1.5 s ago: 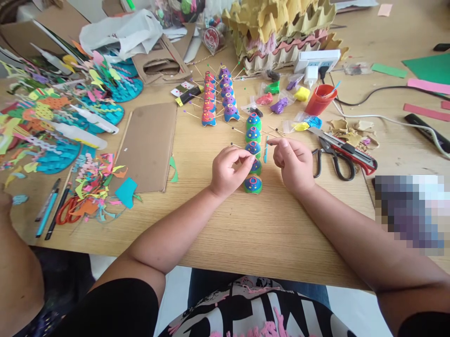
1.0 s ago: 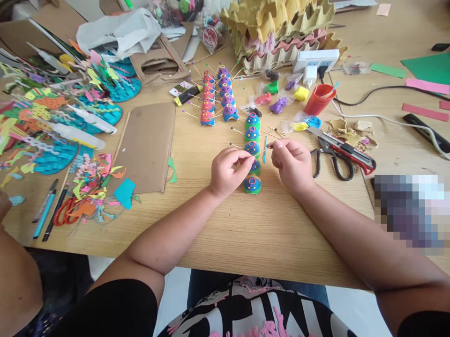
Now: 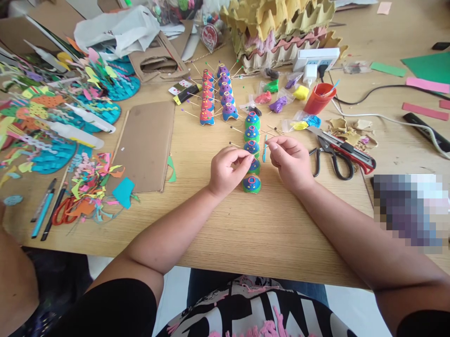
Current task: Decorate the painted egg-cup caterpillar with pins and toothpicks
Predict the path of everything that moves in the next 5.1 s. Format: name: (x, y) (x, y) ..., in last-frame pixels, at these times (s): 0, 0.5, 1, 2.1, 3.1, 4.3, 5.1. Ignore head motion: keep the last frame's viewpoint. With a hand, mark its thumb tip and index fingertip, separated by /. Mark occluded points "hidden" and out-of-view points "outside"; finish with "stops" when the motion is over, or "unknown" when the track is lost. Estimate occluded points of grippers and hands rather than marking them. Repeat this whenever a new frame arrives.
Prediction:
right hand: (269, 142)/(266, 146) (277, 135)/(277, 144) (272, 138)/(272, 145) (271, 140)/(273, 145) (271, 141)/(271, 146) (272, 140)/(270, 145) (272, 139)/(269, 149)

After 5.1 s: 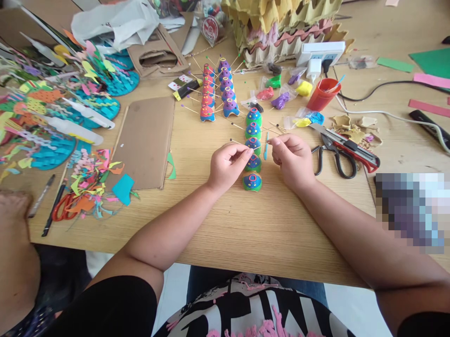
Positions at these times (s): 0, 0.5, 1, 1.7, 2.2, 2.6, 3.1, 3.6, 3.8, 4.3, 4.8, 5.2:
wooden toothpick with black clay tip: (260, 147) (260, 147) (259, 148) (258, 151) (280, 137) (277, 137) (276, 136) (275, 136) (275, 136) (275, 137) (273, 138) (271, 139)
left hand: (254, 149)/(251, 156) (255, 148)/(251, 156) (254, 148)/(251, 155) (258, 154)/(254, 160) (223, 139)/(220, 134) (239, 142)/(229, 126) (254, 144)/(256, 134) (258, 147)/(253, 141) (255, 145)/(250, 142) (258, 147)/(252, 144) (255, 149)/(254, 144) (255, 147)/(258, 143)
right hand: (275, 135)/(271, 146) (270, 140)/(268, 147) (272, 139)/(267, 145) (257, 151)/(258, 152) (277, 129)/(277, 140) (266, 136)/(272, 145) (268, 135)/(272, 144) (268, 134)/(272, 145) (268, 134)/(272, 145) (267, 135)/(273, 146) (264, 138)/(269, 147) (265, 140)/(268, 147)

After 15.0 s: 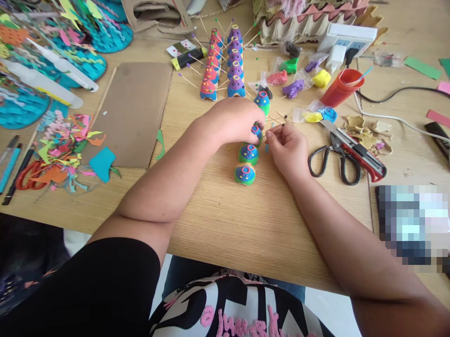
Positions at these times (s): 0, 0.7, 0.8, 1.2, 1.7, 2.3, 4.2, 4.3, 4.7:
left hand: (257, 137)/(261, 134) (256, 139)/(261, 135) (256, 139)/(260, 135) (256, 139)/(260, 135) (255, 139)/(261, 133) (257, 136)/(261, 132) (252, 113)/(253, 116) (251, 111)/(250, 117) (219, 87)/(228, 82)
right hand: (262, 128)/(268, 137) (261, 130)/(266, 139) (260, 131)/(265, 139) (259, 133)/(263, 139) (259, 136)/(265, 133) (263, 139)/(270, 133) unknown

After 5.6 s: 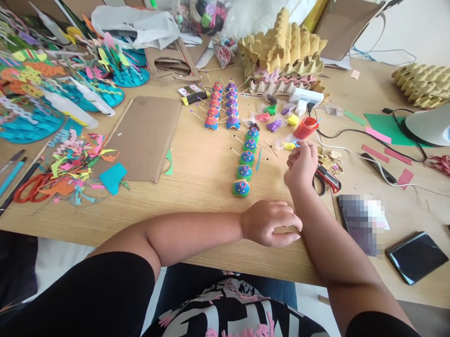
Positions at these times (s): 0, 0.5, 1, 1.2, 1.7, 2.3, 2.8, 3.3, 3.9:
plain wooden toothpick: (270, 149) (274, 151) (289, 189) (285, 198) (286, 195) (289, 194) (288, 191) (289, 183) (287, 181)
left hand: (298, 239)/(297, 233) (298, 233)/(297, 229) (298, 204)/(286, 198) (288, 192)/(283, 205) (286, 191)/(284, 203) (284, 187)/(284, 200) (283, 186)/(284, 198) (285, 183)/(288, 188) (283, 181)/(288, 186)
right hand: (298, 142)/(297, 146) (278, 154)/(278, 157) (296, 188)/(301, 195) (293, 198)/(297, 204) (300, 179)/(306, 164) (290, 175)/(299, 169) (291, 170)/(292, 169) (296, 169)/(299, 180) (298, 169)/(289, 180)

